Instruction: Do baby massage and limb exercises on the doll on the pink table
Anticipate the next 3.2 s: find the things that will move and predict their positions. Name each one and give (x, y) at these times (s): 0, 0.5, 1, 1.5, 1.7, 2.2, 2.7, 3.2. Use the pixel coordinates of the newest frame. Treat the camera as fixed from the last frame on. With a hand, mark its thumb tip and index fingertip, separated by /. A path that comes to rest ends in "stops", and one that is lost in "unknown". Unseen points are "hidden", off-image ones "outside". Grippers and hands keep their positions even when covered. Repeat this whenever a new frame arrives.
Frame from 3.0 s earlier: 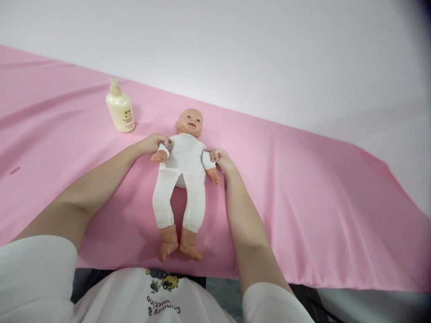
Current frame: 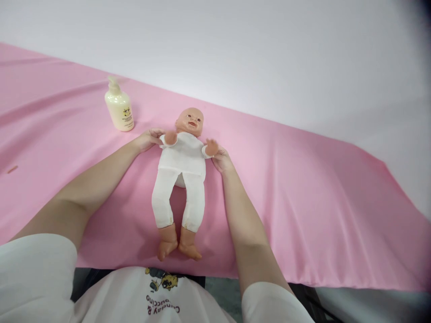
left hand: (165, 144)/(168, 135) (162, 150)/(153, 146) (157, 150)/(153, 148) (154, 150)/(155, 148) (154, 150)/(154, 148) (167, 136)/(171, 129) (168, 134)/(168, 124) (170, 140)/(169, 126)
right hand: (206, 154)/(208, 148) (205, 158)/(210, 161) (204, 161)/(209, 162) (204, 161)/(206, 162) (202, 160)/(206, 162) (209, 148)/(209, 141) (212, 144)/(216, 135) (211, 144)/(212, 140)

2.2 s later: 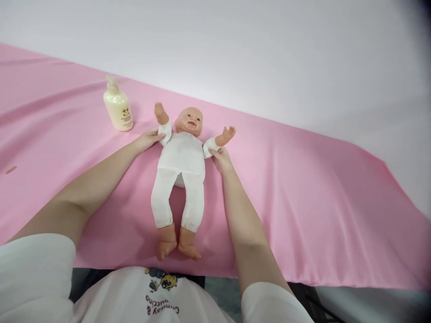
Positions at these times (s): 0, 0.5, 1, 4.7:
right hand: (209, 148)/(209, 141) (211, 144)/(215, 135) (210, 144)/(211, 140) (217, 187)/(193, 186)

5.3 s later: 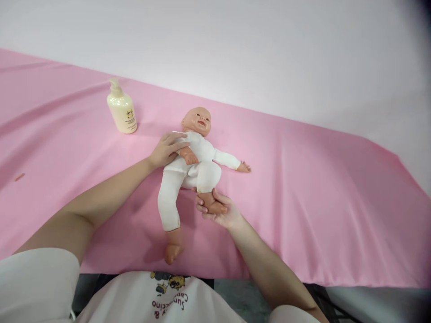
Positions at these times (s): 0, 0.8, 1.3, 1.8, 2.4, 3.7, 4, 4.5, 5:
left hand: (185, 153)/(188, 147) (161, 128)/(161, 122) unknown
right hand: (210, 189)/(194, 191) (238, 226)/(203, 217) unknown

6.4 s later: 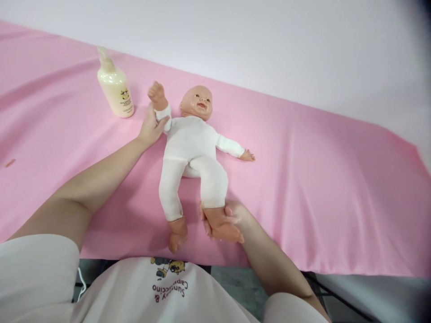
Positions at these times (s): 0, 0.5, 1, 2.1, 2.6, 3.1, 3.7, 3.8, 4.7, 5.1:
left hand: (168, 119)/(166, 105) (148, 103)/(145, 93) (183, 140)/(188, 126) (150, 102)/(135, 87) (156, 107)/(144, 87) (183, 137)/(184, 118) (169, 119)/(165, 100) (157, 106)/(151, 94) (181, 136)/(187, 124) (187, 143)/(193, 137)
right hand: (227, 207)/(201, 218) (218, 242)/(194, 236) (230, 197)/(204, 198) (228, 249)/(183, 225) (221, 219)/(190, 204) (215, 178)/(206, 182) unknown

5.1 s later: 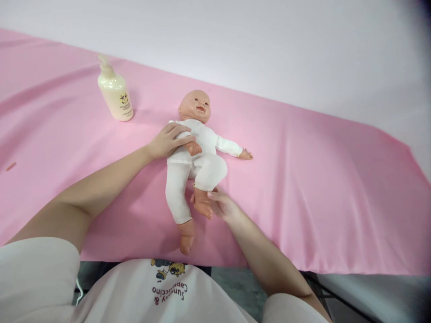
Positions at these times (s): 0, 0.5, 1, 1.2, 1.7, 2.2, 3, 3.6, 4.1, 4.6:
left hand: (185, 145)/(192, 139) (150, 110)/(150, 105) (150, 110)/(145, 99) (176, 133)/(178, 118) (186, 148)/(191, 141) (150, 102)/(142, 107) (165, 122)/(165, 116) (183, 142)/(187, 135) (135, 103)/(141, 98) unknown
right hand: (206, 193)/(192, 188) (215, 239)/(188, 225) (220, 214)/(195, 209) (221, 182)/(205, 184) (212, 180)/(202, 186) (217, 216)/(198, 212) (225, 181)/(203, 186) (207, 189)/(193, 200) (206, 221)/(189, 221) (221, 227)/(198, 224)

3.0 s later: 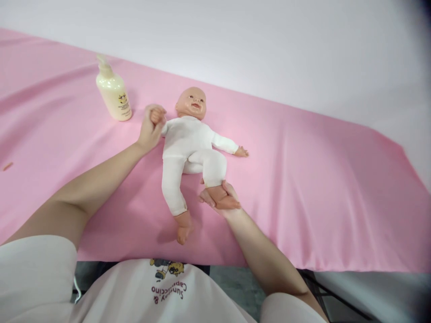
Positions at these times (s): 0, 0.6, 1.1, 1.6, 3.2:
left hand: (164, 122)/(163, 115) (181, 142)/(186, 135) (133, 103)/(139, 98) unknown
right hand: (222, 180)/(201, 185) (205, 189)/(192, 199) (204, 220)/(188, 221) (219, 226)/(197, 223) (213, 230)/(192, 225)

